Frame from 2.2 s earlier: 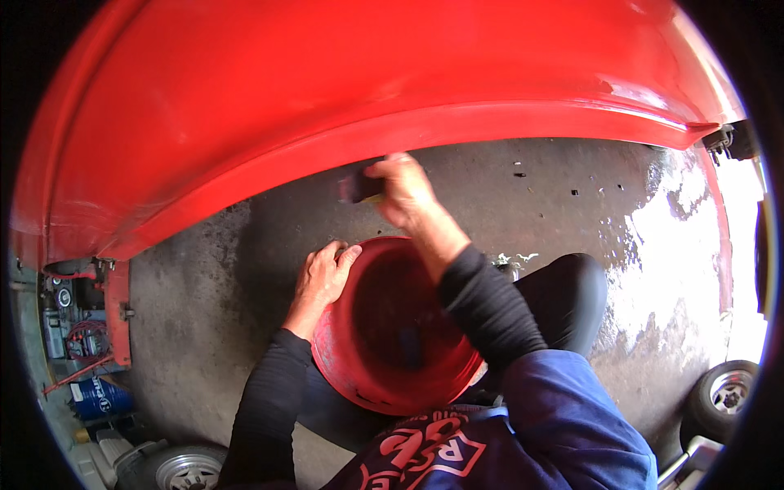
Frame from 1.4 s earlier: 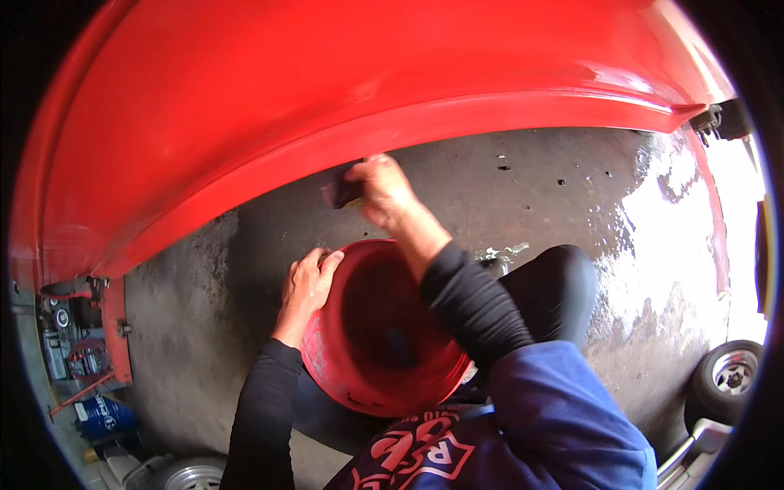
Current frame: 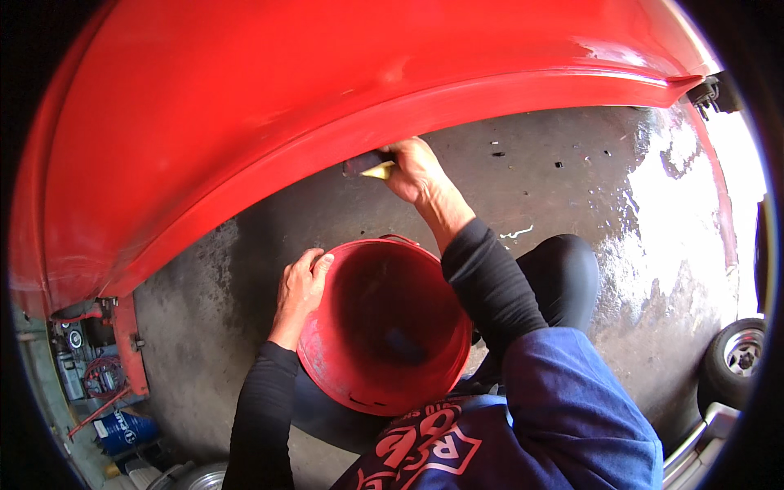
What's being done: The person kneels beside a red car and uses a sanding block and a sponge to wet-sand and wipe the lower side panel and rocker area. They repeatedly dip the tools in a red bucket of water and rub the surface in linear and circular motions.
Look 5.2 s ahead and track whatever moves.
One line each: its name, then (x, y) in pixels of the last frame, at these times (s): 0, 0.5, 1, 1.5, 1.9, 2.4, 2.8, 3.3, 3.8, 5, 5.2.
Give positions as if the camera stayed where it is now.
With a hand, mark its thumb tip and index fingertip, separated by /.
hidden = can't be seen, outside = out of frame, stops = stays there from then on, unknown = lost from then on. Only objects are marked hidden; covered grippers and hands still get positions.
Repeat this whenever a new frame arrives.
folded black and yellow sandpaper: (370, 165) (427, 143) (389, 154) (420, 153) (231, 237) (224, 236) (285, 195) (310, 237) (294, 228) (288, 234) (285, 235)
left hand: (329, 256)/(319, 251) (329, 255)/(318, 249) (328, 255)/(318, 251) (330, 257)/(321, 251) (337, 266)/(329, 250) (339, 252)/(340, 243) (315, 239)/(310, 229) (287, 219)/(294, 209) (265, 218)/(272, 207) stops
right hand: (380, 141)/(367, 122) (450, 109)/(432, 89) (487, 108)/(414, 84) (528, 126)/(451, 104) (243, 220)/(236, 213) (231, 228)/(221, 217) (283, 178)/(286, 156) (355, 249)/(366, 255) (390, 294)/(385, 297) (369, 203)/(380, 231) (477, 60)/(464, 73)

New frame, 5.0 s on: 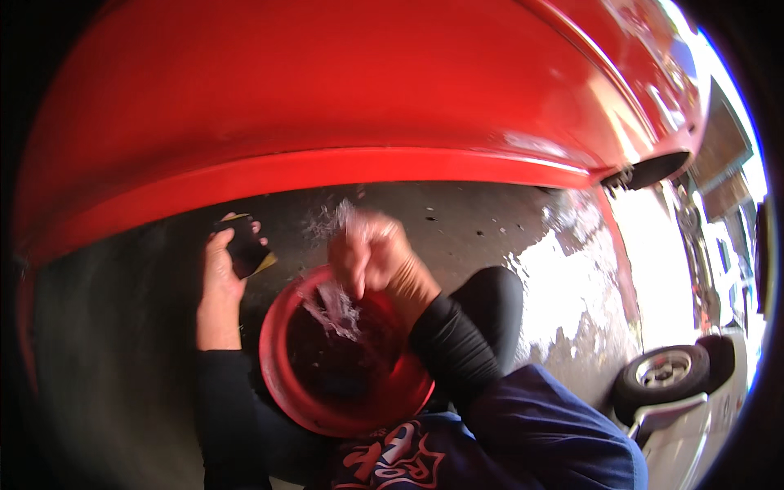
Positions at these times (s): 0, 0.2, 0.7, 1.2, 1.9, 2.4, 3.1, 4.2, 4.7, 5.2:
folded black and yellow sandpaper: (246, 246) (242, 247) (242, 247) (246, 254) (257, 253) (272, 248) (271, 245) (263, 227) (327, 206) (362, 199)
left hand: (231, 229)/(234, 213) (227, 227)/(231, 212) (229, 228)/(233, 212) (229, 229)/(230, 218) (242, 227)/(246, 216) (255, 223)/(257, 209) (250, 219)/(256, 208) (233, 205)/(256, 193) (281, 181)/(303, 164) (324, 171)/(341, 158)
right hand: (358, 227)/(365, 253) (477, 138)/(460, 144) (303, 349)/(312, 354) (332, 240)/(325, 259) (200, 158)/(172, 97) (374, 154)/(358, 99) (382, 196)/(356, 160) (332, 235)/(323, 258) (340, 280)/(354, 266) (344, 297)/(337, 276)

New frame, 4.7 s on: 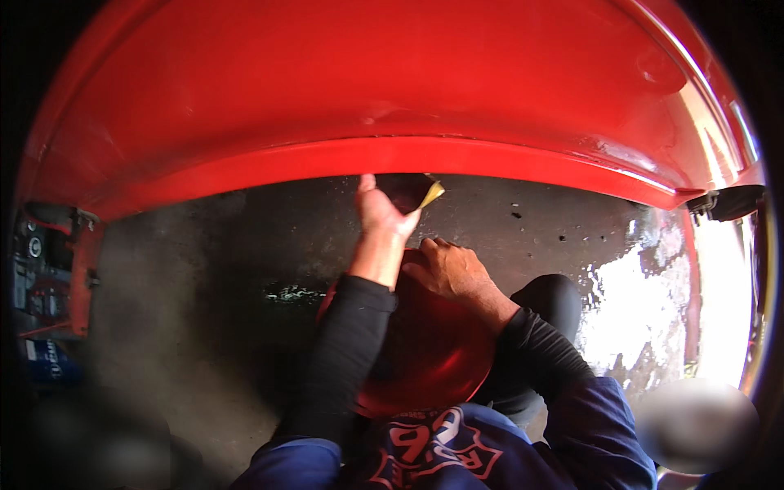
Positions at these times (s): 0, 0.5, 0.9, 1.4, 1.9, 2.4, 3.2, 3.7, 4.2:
folded black and yellow sandpaper: (408, 191) (444, 188) (464, 184) (351, 200) (392, 261) (379, 263) (416, 218) (435, 195) (451, 191)
left hand: (363, 162)/(386, 147) (407, 156)/(426, 144) (490, 187)/(487, 157) (348, 202)/(362, 189) (377, 257)/(362, 221) (346, 249)/(346, 249) (402, 339)/(405, 327) (437, 178)/(440, 164) (440, 171)/(443, 156)
right hand: (412, 267)/(429, 254) (413, 284)/(411, 262) (398, 273)/(400, 260) (426, 223)/(429, 202) (406, 250)/(397, 229) (389, 264)/(385, 251) (423, 260)/(425, 240) (502, 219)/(505, 198) (542, 193)/(539, 194)

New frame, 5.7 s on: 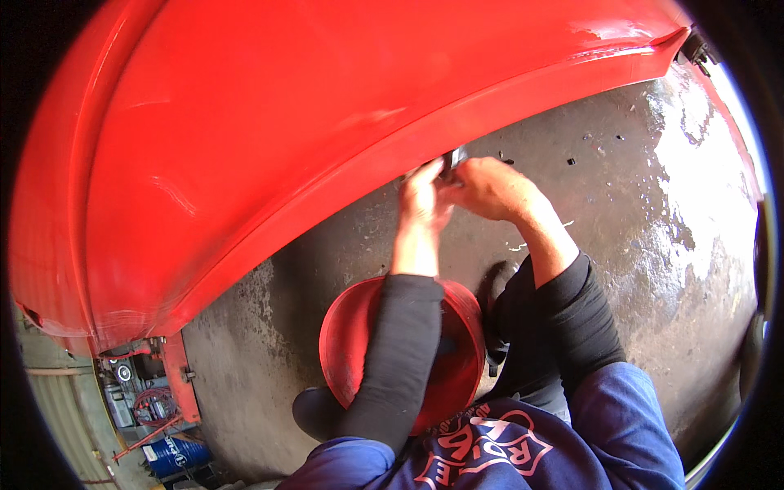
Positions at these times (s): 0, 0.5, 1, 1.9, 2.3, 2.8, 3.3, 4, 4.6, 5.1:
folded black and yellow sandpaper: (450, 163) (418, 176) (370, 212) (352, 206) (369, 193) (377, 201) (373, 196) (345, 217) (241, 295) (264, 266)
left hand: (433, 158)/(433, 138) (397, 162)/(397, 143) (348, 202)/(352, 182) (324, 199)/(327, 184) (338, 179)/(341, 162) (349, 184)/(355, 170) (339, 182)/(345, 164) (308, 220)/(309, 204) (224, 301)/(222, 282) (235, 270)/(235, 254)
right hand: (447, 189)/(460, 183) (443, 213)/(448, 194) (441, 215)/(442, 194) (435, 214)/(438, 193) (423, 218)/(426, 196) (419, 217)/(424, 194) (418, 213)/(425, 193) (433, 217)/(434, 194) (402, 291)/(401, 253) (403, 278)/(410, 253)

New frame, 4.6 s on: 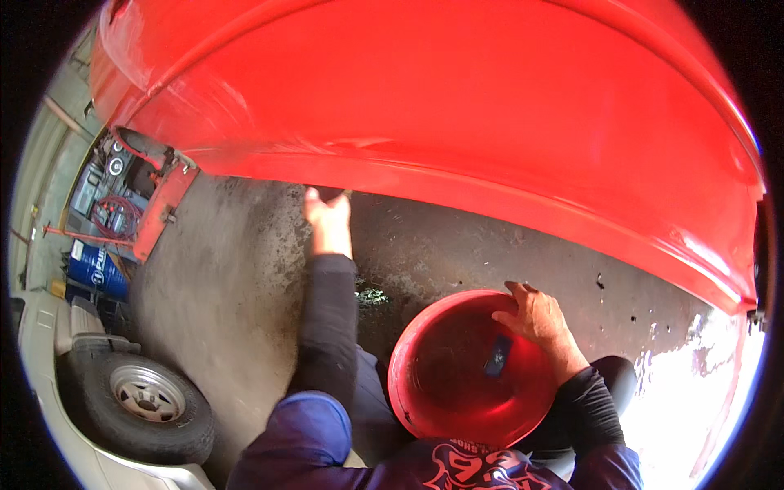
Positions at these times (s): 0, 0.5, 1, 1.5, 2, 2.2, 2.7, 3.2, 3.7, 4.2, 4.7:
folded black and yellow sandpaper: (331, 194) (380, 191) (373, 194) (378, 194) (372, 193) (361, 205) (360, 193) (370, 193) (363, 197) (357, 195) (366, 191)
left hand: (310, 184)/(322, 167) (351, 169)/(362, 156) (350, 172)/(358, 161) (354, 174)/(362, 166) (348, 170)/(355, 162) (342, 184)/(349, 177) (337, 167)/(345, 160) (347, 172)/(351, 164) (349, 169)/(353, 161) (336, 176)/(343, 170) (344, 166)/(351, 158)
right hand: (494, 312)/(511, 283) (501, 304)/(516, 289) stops

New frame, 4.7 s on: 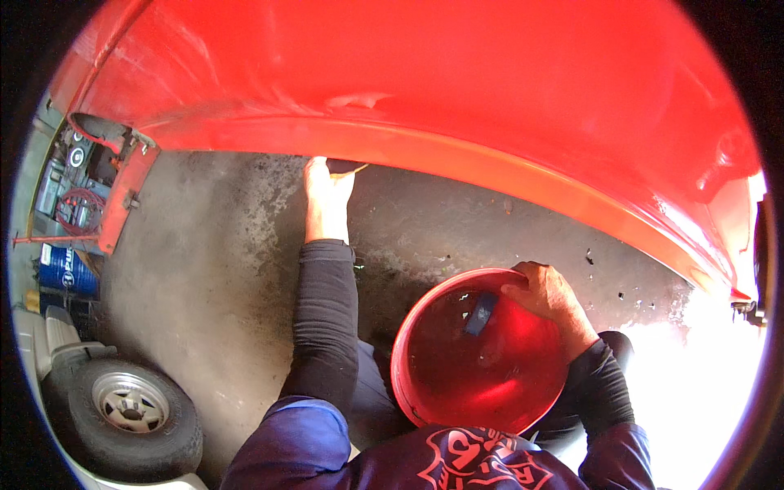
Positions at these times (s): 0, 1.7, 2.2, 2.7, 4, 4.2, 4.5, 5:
folded black and yellow sandpaper: (345, 165) (419, 190) (489, 219) (621, 263) (574, 235) (510, 221) (491, 256) (467, 224)
left hand: (320, 137)/(328, 128) (428, 176)/(430, 151) (511, 203)/(508, 181) (612, 265)/(617, 250) (573, 228)/(576, 204) (501, 221)/(505, 192) (470, 224)/(494, 205) (463, 235)/(471, 209)
right hand: (507, 288)/(514, 277) (480, 286)/(488, 271) (484, 310)/(497, 264) (495, 277)/(499, 251) (470, 276)/(473, 258) (491, 283)/(496, 258) (512, 278)/(524, 248) (458, 318)/(464, 309)

